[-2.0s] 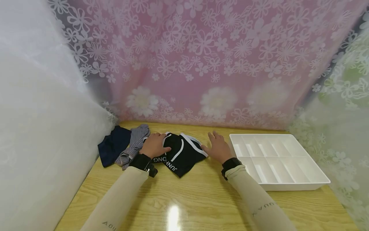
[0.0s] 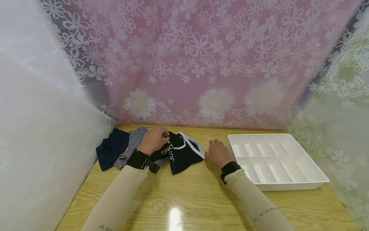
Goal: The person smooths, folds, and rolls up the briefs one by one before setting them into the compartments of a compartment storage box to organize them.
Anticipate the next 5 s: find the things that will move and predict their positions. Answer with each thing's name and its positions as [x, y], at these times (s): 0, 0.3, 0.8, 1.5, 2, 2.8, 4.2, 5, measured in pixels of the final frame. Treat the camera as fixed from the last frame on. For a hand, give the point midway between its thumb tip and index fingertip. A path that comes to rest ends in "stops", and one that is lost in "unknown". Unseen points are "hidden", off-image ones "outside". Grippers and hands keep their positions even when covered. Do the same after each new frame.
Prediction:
black briefs with white trim: [180, 152] [180, 151] [183, 151] [185, 163] [183, 160] [183, 159] [186, 160] [192, 185]
left hand: [171, 138] [175, 136] [182, 136] [177, 162] [165, 179] [165, 172] [159, 150] [161, 157]
right hand: [211, 147] [211, 148] [215, 147] [204, 154] [187, 174] [193, 175] [219, 144] [219, 154]

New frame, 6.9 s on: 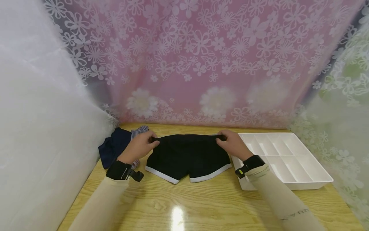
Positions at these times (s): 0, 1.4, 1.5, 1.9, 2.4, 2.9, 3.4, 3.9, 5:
black briefs with white trim: [188, 156] [191, 172] [190, 172] [191, 171] [190, 171] [191, 172] [192, 170] [192, 171] [192, 166]
left hand: [161, 142] [170, 157] [169, 157] [169, 156] [166, 148] [164, 151] [163, 152] [162, 152] [168, 136]
right hand: [218, 140] [216, 161] [216, 162] [217, 161] [216, 161] [186, 168] [154, 185] [152, 184] [158, 174]

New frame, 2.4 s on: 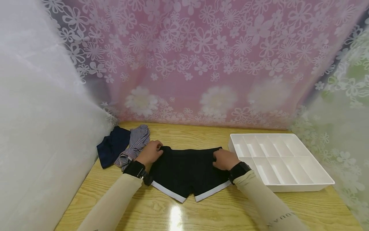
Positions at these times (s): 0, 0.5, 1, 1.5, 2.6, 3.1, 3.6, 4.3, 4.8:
black briefs with white trim: [190, 172] [190, 172] [192, 171] [192, 172] [192, 167] [194, 172] [202, 167] [202, 170] [196, 169]
left hand: [166, 148] [163, 151] [162, 152] [162, 152] [168, 136] [181, 131] [201, 135] [195, 167] [188, 167]
right hand: [217, 162] [185, 169] [153, 186] [151, 184] [157, 175] [190, 159] [227, 164] [220, 170] [215, 174]

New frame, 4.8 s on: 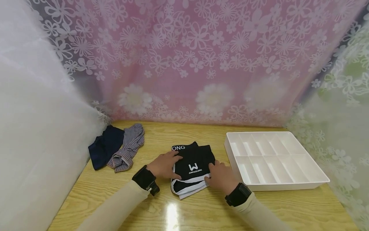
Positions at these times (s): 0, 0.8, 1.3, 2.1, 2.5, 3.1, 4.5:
black briefs with white trim: [193, 169] [187, 169] [187, 169] [187, 169] [187, 170] [183, 167] [177, 177]
left hand: [184, 167] [171, 179] [168, 193] [174, 190] [174, 185] [170, 163] [163, 191]
right hand: [211, 173] [208, 152] [206, 154] [200, 153] [205, 155] [205, 166] [195, 187]

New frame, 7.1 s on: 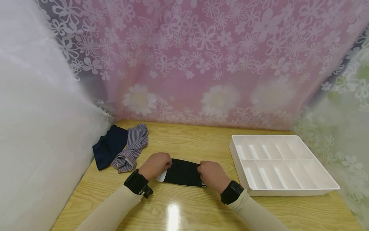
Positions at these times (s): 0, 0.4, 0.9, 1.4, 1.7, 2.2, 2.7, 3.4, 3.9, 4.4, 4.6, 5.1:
black briefs with white trim: [183, 173] [184, 173] [185, 172] [186, 169] [186, 169] [185, 170] [185, 170] [185, 166] stops
left hand: [173, 167] [174, 165] [174, 169] [173, 180] [181, 188] [183, 196] [184, 198] [187, 188] [185, 179] [183, 176] [185, 180] [186, 180]
right hand: [204, 175] [202, 180] [206, 170] [198, 153] [190, 153] [196, 192] [195, 190] [193, 185] [191, 184] [190, 181] stops

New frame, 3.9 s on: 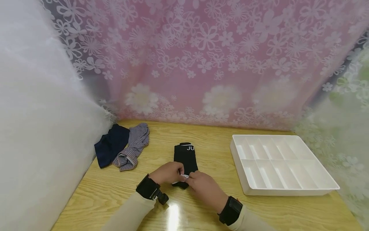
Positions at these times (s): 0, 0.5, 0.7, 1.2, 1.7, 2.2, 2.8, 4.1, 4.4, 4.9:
right hand: [192, 183] [190, 180] [190, 178] [190, 179] [192, 179] [191, 178] [191, 179] [189, 176] [189, 178] [190, 181]

